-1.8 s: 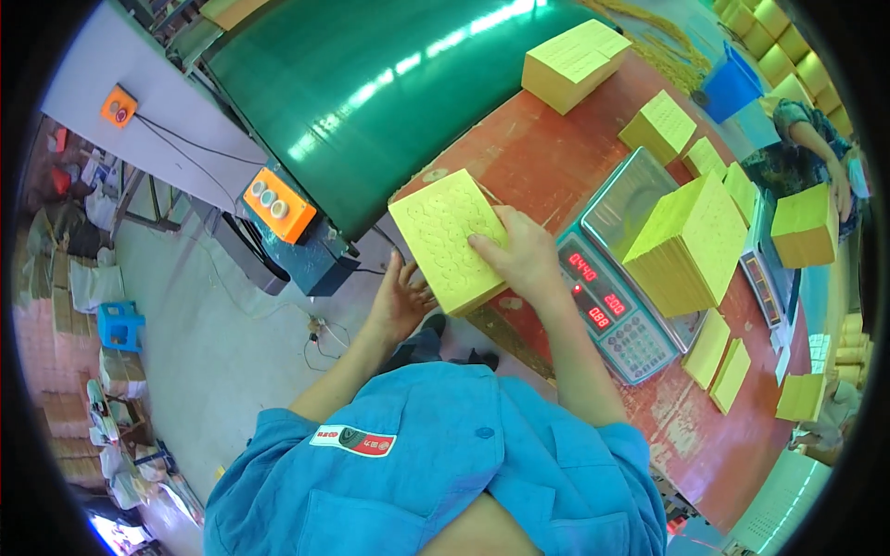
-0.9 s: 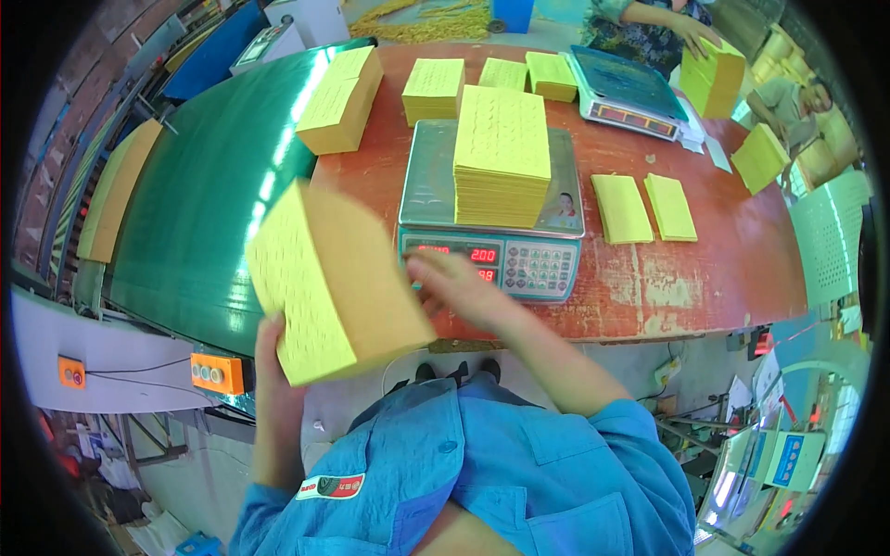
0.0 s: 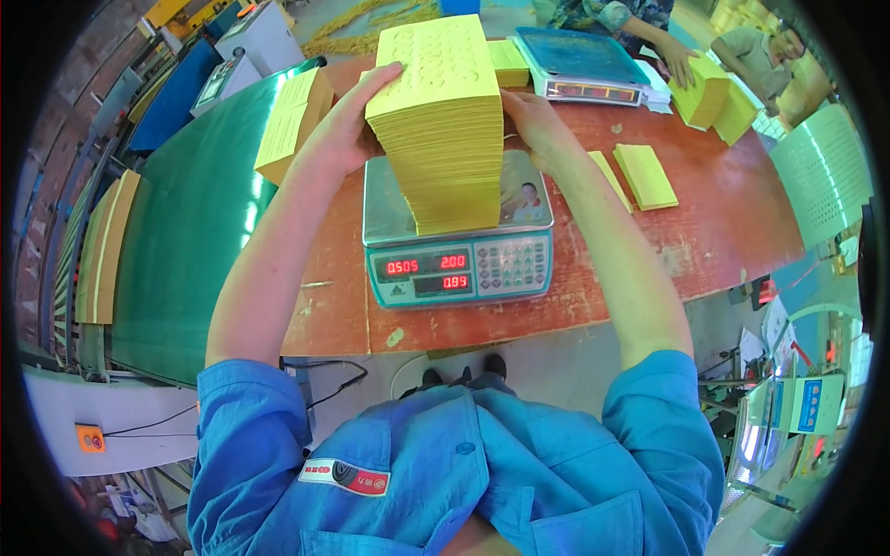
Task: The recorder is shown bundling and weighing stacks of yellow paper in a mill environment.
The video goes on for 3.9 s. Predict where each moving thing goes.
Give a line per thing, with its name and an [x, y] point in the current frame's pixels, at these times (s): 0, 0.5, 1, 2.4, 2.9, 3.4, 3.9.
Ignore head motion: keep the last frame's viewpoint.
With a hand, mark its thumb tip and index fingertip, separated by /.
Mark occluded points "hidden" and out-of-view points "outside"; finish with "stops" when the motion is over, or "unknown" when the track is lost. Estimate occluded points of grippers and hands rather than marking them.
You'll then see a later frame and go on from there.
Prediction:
left hand: [396, 67]/[409, 79] [350, 87]/[383, 84] [299, 171]/[309, 162] [412, 299]/[416, 289] [631, 216]/[630, 207] [641, 211]/[637, 194] [651, 214]/[648, 203]
right hand: [492, 90]/[478, 109] [504, 90]/[494, 100] [598, 124]/[587, 109] [647, 261]/[646, 265] [641, 265]/[642, 267] [641, 276]/[640, 277] [638, 280]/[636, 282]

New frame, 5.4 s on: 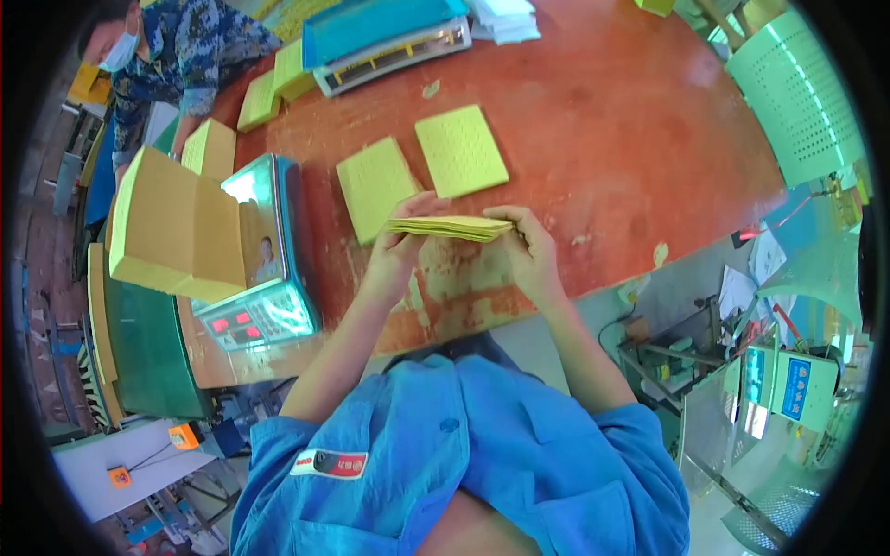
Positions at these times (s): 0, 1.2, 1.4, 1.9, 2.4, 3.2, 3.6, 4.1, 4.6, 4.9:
thin sheaf of yellow paper: [448, 227] [494, 203] [447, 201] [131, 149] [170, 142] [180, 140] [181, 141] [181, 149] [173, 155] [169, 159]
left hand: [429, 219]/[433, 196] [436, 217]/[435, 216] [370, 230]/[365, 237] [78, 214]/[90, 220] [124, 190]/[131, 200] [128, 190]/[135, 201] [123, 197]/[136, 204] [166, 312]/[173, 312] [177, 328]/[182, 326] [163, 315]/[173, 315]
right hand: [506, 231]/[498, 213] [515, 225]/[509, 205] [468, 225]/[465, 200] [94, 181]/[107, 164] [133, 162]/[141, 169] [137, 172]/[151, 146] [152, 169]/[153, 146] [345, 206]/[344, 188] [396, 257]/[392, 246] [373, 245]/[370, 236]

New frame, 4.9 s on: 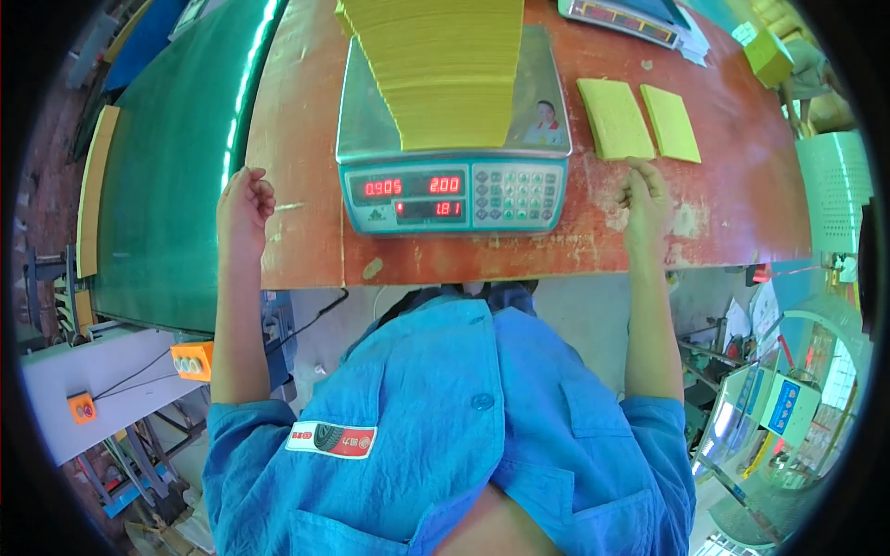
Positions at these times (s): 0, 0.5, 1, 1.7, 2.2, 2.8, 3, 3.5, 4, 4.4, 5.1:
thick yellow paper stack: [438, 33] [418, 7] [419, 21] [684, 117] [795, 165] [817, 163] [822, 164] hidden hidden hidden hidden
thick yellow paper stack: [452, 114] [447, 117] [457, 131] [713, 194] [783, 202] [801, 182] [807, 182] hidden hidden hidden hidden
thin sheaf of yellow paper: outside outside outside [680, 83] [805, 155] [829, 159] [833, 162] [842, 161] hidden hidden hidden
left hand: [243, 173]/[258, 176] outside outside [664, 71]/[652, 86] [798, 148]/[778, 143] [820, 147]/[807, 140] [828, 146]/[811, 140] [781, 226]/[771, 218] [396, 311]/[428, 289] [262, 393]/[266, 384] [229, 377]/[200, 364]
right hand: [632, 172]/[626, 163] [504, 0]/[472, 7] [518, 178]/[500, 177] [712, 218]/[692, 203] [791, 227]/[789, 222] [777, 238]/[782, 234] [775, 235]/[780, 231] [773, 232]/[775, 228] [713, 201]/[708, 197] [503, 296]/[491, 299] [356, 324]/[352, 324]

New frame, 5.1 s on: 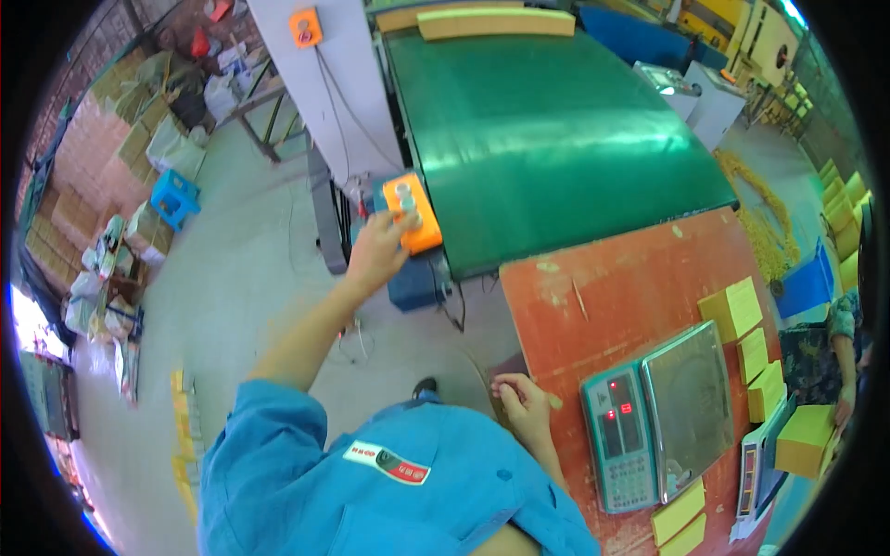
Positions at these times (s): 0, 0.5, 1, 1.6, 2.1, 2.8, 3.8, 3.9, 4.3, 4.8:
right hand: [502, 388]/[499, 382] [497, 307]/[509, 287] [399, 242]/[413, 218] [407, 246]/[417, 219] unknown

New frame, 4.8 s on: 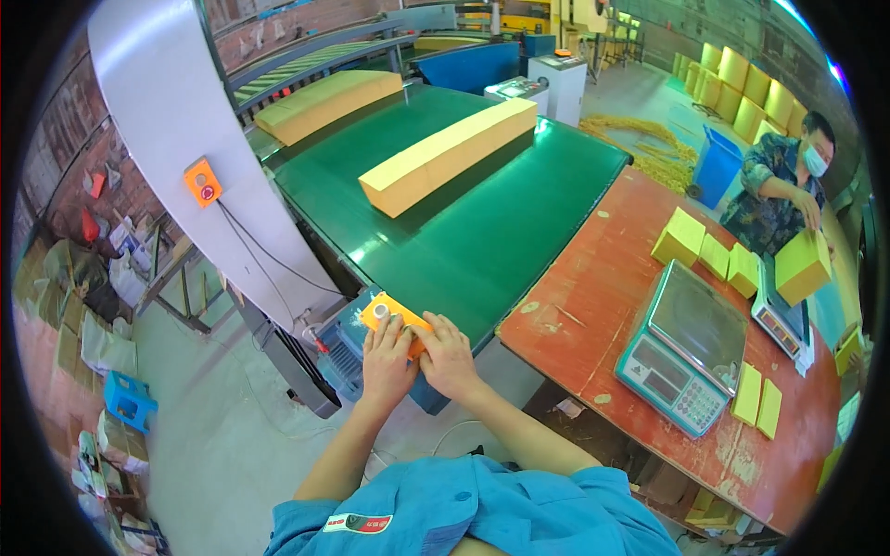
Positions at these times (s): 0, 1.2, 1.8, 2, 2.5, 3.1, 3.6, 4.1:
thick yellow paper stack: [385, 190] [385, 190] [385, 190] [385, 190] [385, 190] [385, 190] [385, 190] [541, 282]
right hand: [424, 354]/[417, 326] [425, 353]/[417, 327] [424, 353]/[417, 326] [424, 354]/[417, 327] [418, 350]/[412, 327] [417, 349]/[410, 327] [414, 349]/[408, 328] [510, 414]/[502, 403]

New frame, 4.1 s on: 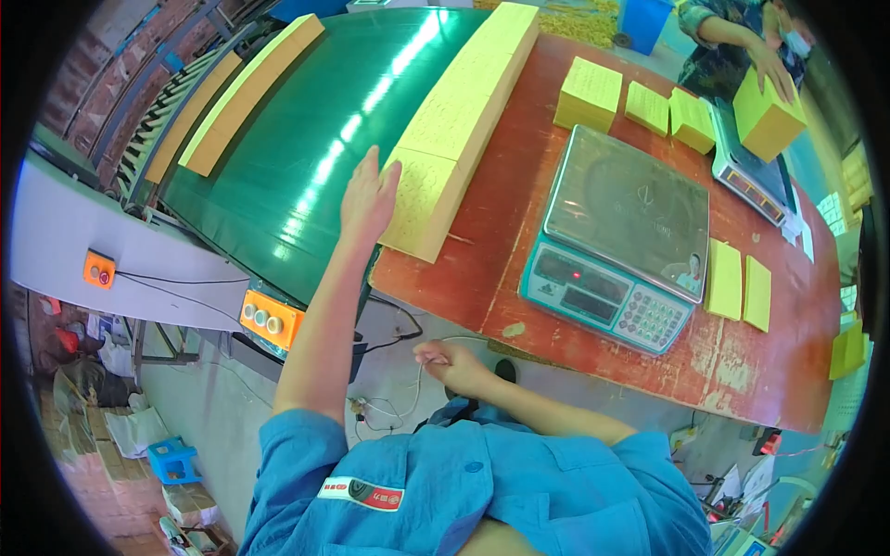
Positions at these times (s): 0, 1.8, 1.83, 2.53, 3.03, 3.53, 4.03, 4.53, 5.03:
thick yellow paper stack: [417, 204] [656, 196] [656, 196] [656, 196] [656, 196] [656, 196] [656, 196] [656, 196] [643, 249]
thick yellow paper stack: [445, 136] [453, 130] [453, 132] [422, 278] [416, 297] [659, 122] [705, 150] [704, 156] [680, 151]
left hand: [399, 170]/[380, 148] [478, 157]/[454, 109] [476, 160]/[456, 111] [391, 333]/[406, 327] [414, 319]/[410, 302] [592, 74]/[608, 88] [689, 94]/[672, 113] [692, 106]/[659, 111] [632, 123]/[634, 127]
right hand: [425, 363]/[418, 349] [655, 287]/[674, 232] [641, 300]/[657, 245] [465, 280]/[472, 239] [455, 313]/[473, 267] [704, 173]/[678, 156] [721, 169]/[700, 169] [714, 170]/[695, 172] [712, 165]/[688, 155]

